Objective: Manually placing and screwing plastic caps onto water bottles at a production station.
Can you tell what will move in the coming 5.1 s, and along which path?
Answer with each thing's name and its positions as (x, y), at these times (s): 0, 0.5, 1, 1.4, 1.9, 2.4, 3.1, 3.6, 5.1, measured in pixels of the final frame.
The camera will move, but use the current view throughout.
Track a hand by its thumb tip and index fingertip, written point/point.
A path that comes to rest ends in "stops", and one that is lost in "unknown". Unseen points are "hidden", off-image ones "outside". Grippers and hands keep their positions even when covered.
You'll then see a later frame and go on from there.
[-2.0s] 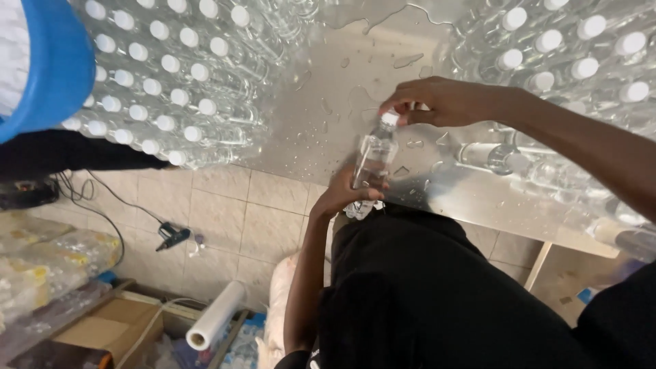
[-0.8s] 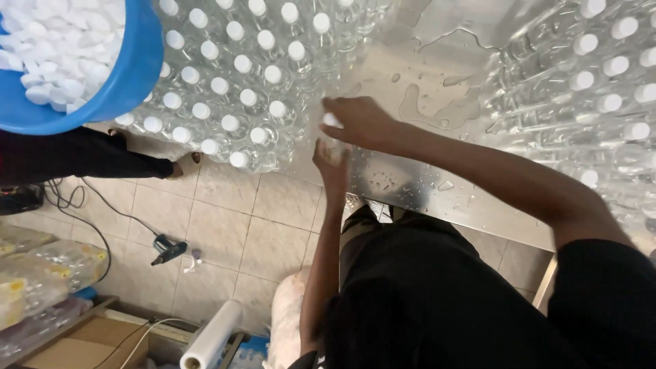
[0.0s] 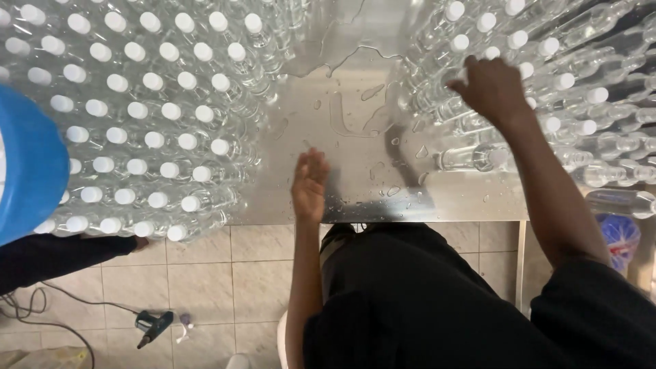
clear water bottle with white cap: hidden (390, 151) (338, 164) (349, 181) (353, 216) (360, 187) (257, 138) (247, 130) (247, 130)
left hand: (306, 168)/(306, 153) (406, 184)/(378, 141) (357, 171)/(343, 160) (367, 213)/(359, 180) (349, 250)/(365, 228) (349, 214)/(341, 185) (299, 158)/(281, 152) (355, 173)/(349, 163) (358, 210)/(377, 201)
right hand: (445, 79)/(469, 69) (408, 124)/(404, 105) (368, 139)/(360, 128) (364, 142)/(355, 131) (383, 193)/(372, 174) (369, 168)/(388, 168) (234, 130)/(234, 110) (443, 50)/(459, 42) (389, 158)/(381, 145)

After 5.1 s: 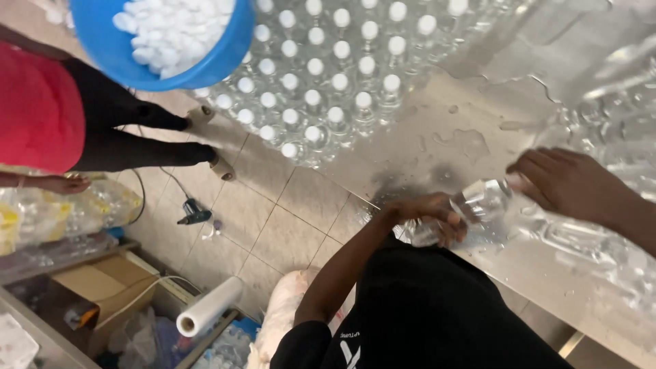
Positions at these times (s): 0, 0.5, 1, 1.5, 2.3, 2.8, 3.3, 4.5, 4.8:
clear water bottle with white cap: (469, 208) (457, 193) (421, 108) hidden hidden hidden hidden hidden (441, 84)
clear water bottle with white cap: (572, 236) (572, 236) (572, 236) (572, 236) (572, 236) (572, 236) (572, 236) (536, 217) (474, 201)
blue basin of white caps: (164, 29) (164, 29) (164, 29) (164, 29) outside outside outside hidden hidden
left hand: (457, 223)/(475, 226) (450, 211)/(451, 179) (395, 178)/(381, 150) (329, 218)/(323, 203) (363, 237)/(364, 219) (415, 229)/(419, 213) (479, 263)/(473, 244) (558, 239)/(547, 217) (496, 215)/(490, 201)
right hand: (516, 195)/(511, 179) (493, 177)/(509, 195) (421, 86)/(442, 87) (344, 35)/(360, 15) (382, 67)/(366, 77) outside outside outside (601, 288)/(580, 268)

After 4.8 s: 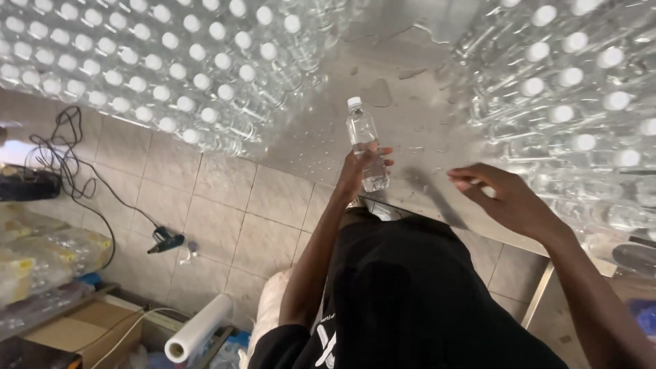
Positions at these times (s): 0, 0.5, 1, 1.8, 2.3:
clear water bottle with white cap: (366, 146) (355, 156) (373, 184) (372, 124) (331, 26)
left hand: (377, 149)/(382, 142) (361, 176)/(367, 160) (355, 210)/(371, 196) (379, 149)/(357, 119) (29, 191)/(37, 137)
right hand: (463, 185)/(450, 176) (374, 113)/(359, 103) (406, 146)/(403, 139) (380, 98)/(385, 102) (309, 17)/(325, 8)

